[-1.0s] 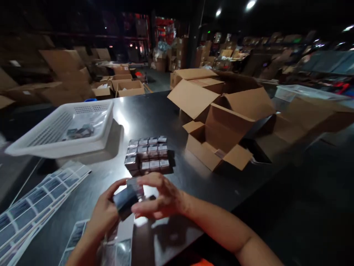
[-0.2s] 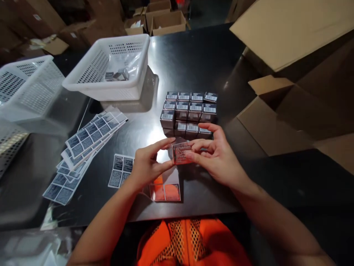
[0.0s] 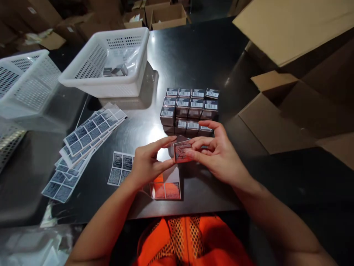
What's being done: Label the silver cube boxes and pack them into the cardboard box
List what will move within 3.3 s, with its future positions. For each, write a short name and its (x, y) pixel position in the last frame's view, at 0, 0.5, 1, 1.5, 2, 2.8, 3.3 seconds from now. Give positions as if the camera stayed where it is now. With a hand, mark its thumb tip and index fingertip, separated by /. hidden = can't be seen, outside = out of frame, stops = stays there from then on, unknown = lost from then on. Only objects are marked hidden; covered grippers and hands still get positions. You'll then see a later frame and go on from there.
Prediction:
silver cube box: (181, 149) (181, 149) (180, 150) (164, 135) (158, 130) (155, 132) (174, 148)
dark printed label: (184, 151) (183, 152) (183, 152) (164, 134) (158, 129) (156, 130) hidden
partly used label backing sheet: (166, 183) (166, 183) (166, 183) (166, 183) (157, 170) (161, 173) (167, 185)
left hand: (177, 158)/(173, 138) (177, 158)/(175, 139) (179, 159)/(175, 139) (167, 146)/(155, 128) (162, 140)/(149, 124) (158, 143)/(148, 131) (174, 157)/(168, 135)
right hand: (186, 150)/(199, 125) (185, 150)/(199, 127) (184, 150)/(199, 128) (178, 154)/(190, 135) (171, 168)/(167, 165) (172, 221)/(168, 220) (202, 142)/(211, 119)

